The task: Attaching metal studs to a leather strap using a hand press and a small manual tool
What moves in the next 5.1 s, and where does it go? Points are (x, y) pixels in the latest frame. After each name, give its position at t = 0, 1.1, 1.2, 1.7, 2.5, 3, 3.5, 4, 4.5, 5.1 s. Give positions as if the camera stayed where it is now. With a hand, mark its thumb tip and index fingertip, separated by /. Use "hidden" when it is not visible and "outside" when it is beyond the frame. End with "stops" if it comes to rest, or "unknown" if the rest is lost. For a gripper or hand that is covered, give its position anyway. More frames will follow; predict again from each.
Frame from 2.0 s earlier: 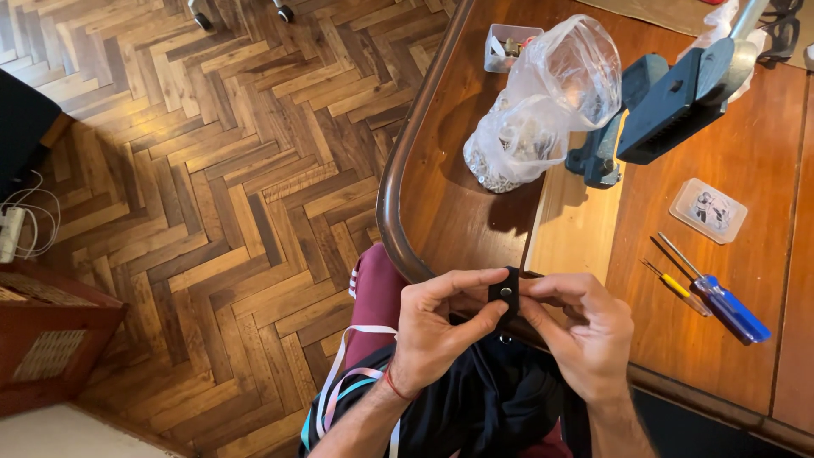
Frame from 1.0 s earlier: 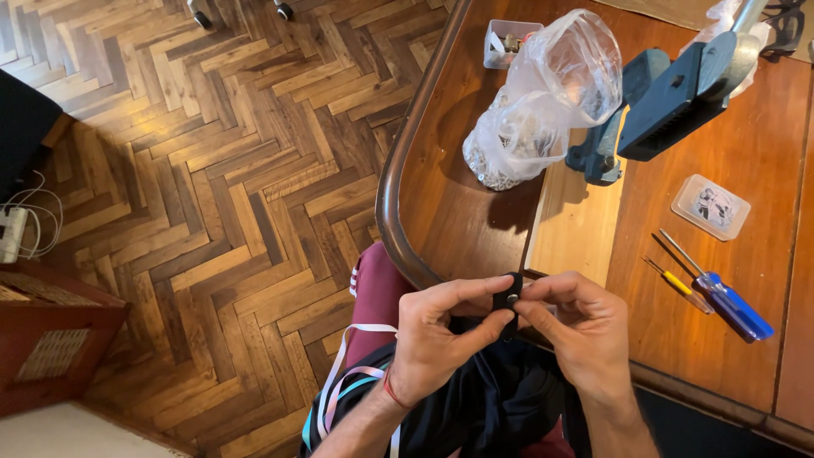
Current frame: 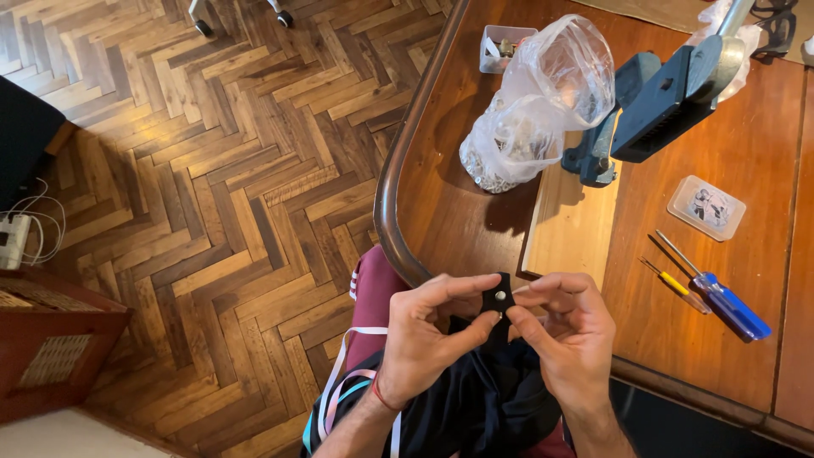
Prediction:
black leather strap: (500, 298) (477, 293) (469, 293) (472, 291) (476, 289) (472, 287) (466, 285) (473, 291) (511, 322) (519, 328)
left hand: (497, 317)/(497, 279) (477, 307)/(476, 274) (470, 308)/(469, 275) (472, 305)/(469, 272) (476, 306)/(471, 271) (472, 304)/(467, 269) (467, 299)/(462, 265) (474, 304)/(469, 278) (509, 333)/(508, 330) (517, 350)/(519, 335)
right hand: (512, 312)/(537, 293) (540, 73)/(541, 92) (538, 59)/(531, 79) (538, 103)/(536, 106) (557, 94)/(545, 82) (527, 100)/(521, 90) (548, 85)/(548, 102) (534, 256)/(527, 261) (520, 340)/(524, 341) (524, 343)/(527, 343)

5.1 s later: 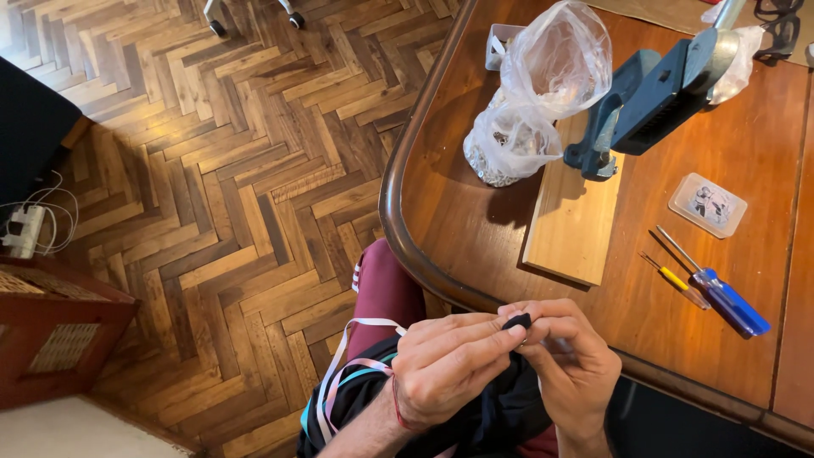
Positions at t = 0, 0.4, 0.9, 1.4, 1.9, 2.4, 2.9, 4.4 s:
black leather strap: (518, 324) (521, 326) (523, 326) (508, 300) (495, 290) (486, 274) (489, 269) (495, 277)
small yellow-handled awl: (677, 281) (677, 281) (677, 281) (677, 281) (677, 281) (669, 284) (639, 324) (539, 311)
silver metal stud: (517, 337) (517, 338) (517, 339) (510, 309) (495, 288) (485, 276) (489, 269) (498, 279)
left hand: (515, 345)/(517, 330) (518, 343)/(519, 330) (514, 331)/(514, 323) (511, 326)/(505, 265) (505, 320)/(490, 247) (493, 307)/(479, 236) (498, 304)/(482, 231) (507, 315)/(488, 238)
right hand: (523, 341)/(526, 341) (523, 345)/(512, 324) (515, 336)/(505, 326) (507, 334)/(516, 308) (493, 347)/(509, 314) (670, 294)/(685, 278) (620, 339)/(633, 326) (527, 338)/(544, 328)

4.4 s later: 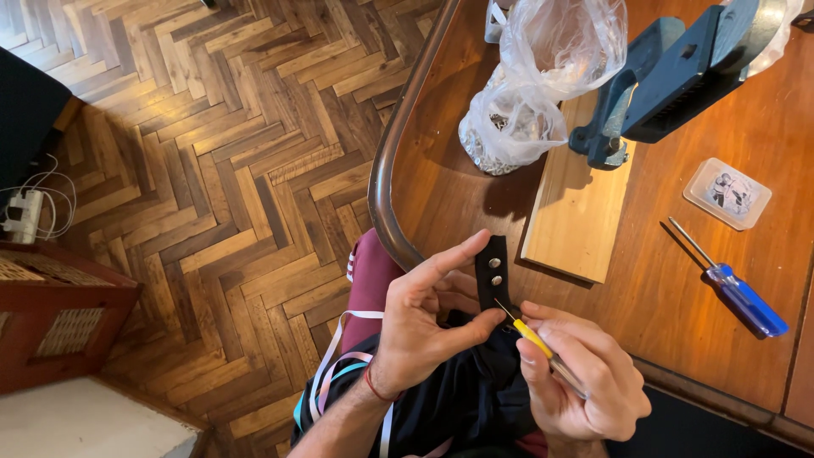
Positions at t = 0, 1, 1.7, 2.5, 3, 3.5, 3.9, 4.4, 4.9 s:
small yellow-handled awl: (537, 341) (544, 346) (534, 343) (552, 340) (545, 340) (524, 328) (535, 330) (530, 328) (536, 335)
left hand: (506, 319)/(486, 235) (512, 328)/(488, 238) (505, 307)/(481, 233) (501, 307)/(475, 235) (503, 306)/(475, 240) (498, 301)/(470, 233) (501, 294)/(481, 240) (494, 290)/(473, 236) (493, 288)/(472, 235)
right hand: (526, 347)/(546, 335) (527, 348)/(549, 342) (509, 333)/(532, 342) (519, 334)/(542, 324) (517, 331)/(536, 326) (511, 327)/(518, 326) (516, 323)/(527, 324) (513, 322)/(524, 322) (517, 326)/(529, 326)

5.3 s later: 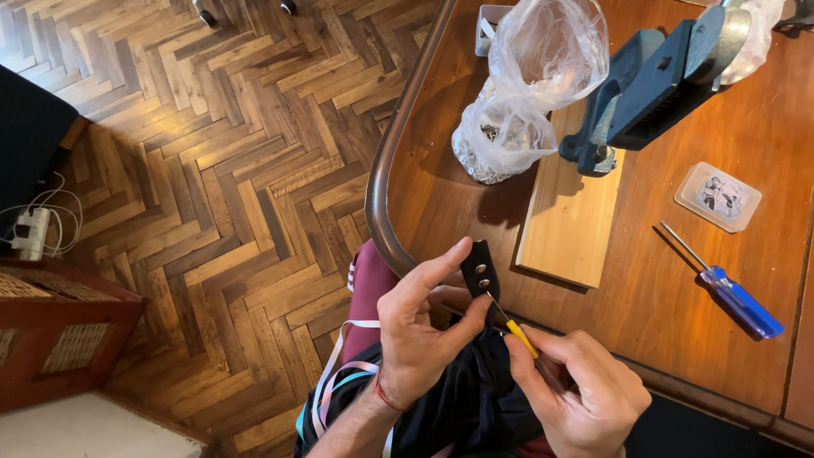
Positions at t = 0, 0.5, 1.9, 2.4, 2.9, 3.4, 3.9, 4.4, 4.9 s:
small yellow-handled awl: (523, 340) (520, 335) (508, 328) (508, 323) (509, 322) (508, 318) (516, 318) (519, 328) (679, 277)
left hand: (488, 299)/(465, 242) (487, 294)/(483, 266) (493, 307)/(472, 249) (493, 304)/(477, 248) (495, 303)/(478, 247) (496, 303)/(481, 248) (501, 301)/(482, 241) (498, 298)/(479, 239) (487, 288)/(474, 236)
right hand: (511, 332)/(525, 333) (510, 329)/(518, 330) (502, 334)/(512, 326) (505, 330)/(510, 325) (507, 328)/(513, 322) (505, 327)/(512, 321) (513, 324)/(519, 320) (513, 330)/(520, 326) (668, 273)/(680, 284)

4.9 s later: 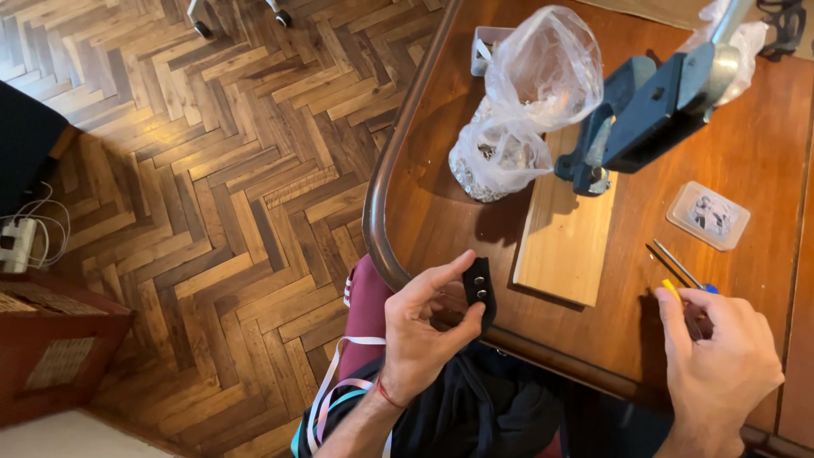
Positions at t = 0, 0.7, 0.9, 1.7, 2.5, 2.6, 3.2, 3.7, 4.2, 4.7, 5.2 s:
black leather strap: (480, 290) (468, 278) (459, 277) (451, 285) (473, 303) (476, 309) (486, 320) (484, 320) (487, 311) (482, 309) (476, 313)
silver metal stud: (481, 294) (469, 280) (460, 277) (451, 285) (475, 310) (476, 316) (490, 332) (487, 333) hidden hidden hidden
left hand: (484, 306)/(471, 254) (472, 297)/(459, 242) (465, 294)/(449, 241) (458, 304)/(438, 244) (474, 323)/(462, 271) (476, 328)/(464, 274) (486, 349)/(481, 292) (482, 339)/(478, 295) (480, 326)/(478, 295) (472, 321)/(470, 288) (468, 328)/(467, 293)
right hand: (661, 287)/(673, 298) (533, 171)/(523, 173) (533, 174)/(524, 184) (506, 145)/(503, 138) (496, 316)/(486, 312) (492, 332)/(485, 316) (497, 326)/(493, 334) (495, 322)/(482, 329) (498, 315)/(482, 317) (496, 322)/(487, 319) (483, 338)/(486, 328)

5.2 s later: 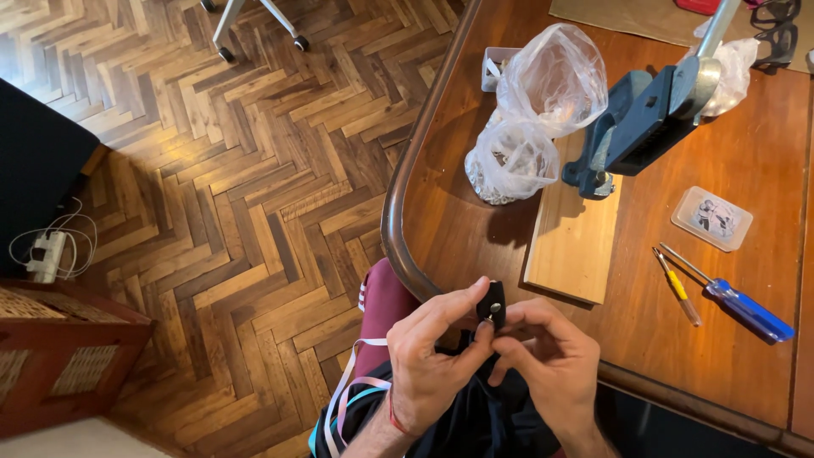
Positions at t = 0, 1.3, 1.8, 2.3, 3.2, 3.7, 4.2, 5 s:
black leather strap: (492, 305) (509, 321) (506, 317) (507, 317) (508, 306) (506, 312) (506, 316) (512, 314)
silver metal stud: hidden (512, 328) (508, 326) (509, 314) (513, 309) (509, 309) (509, 314) (514, 316)
left hand: (485, 318)/(484, 283) (505, 344)/(500, 294) (505, 341)/(495, 289) (506, 331)/(493, 281) (517, 340)/(510, 328) (507, 338)/(504, 325) (505, 334)/(503, 327) (518, 349)/(509, 327)
right hand: (498, 332)/(501, 322) (525, 326)/(516, 334) (518, 336)/(522, 334) (522, 331)/(515, 339) (524, 322)/(511, 329) (523, 327)/(508, 333) (522, 331)/(508, 337) (528, 331)/(513, 334)

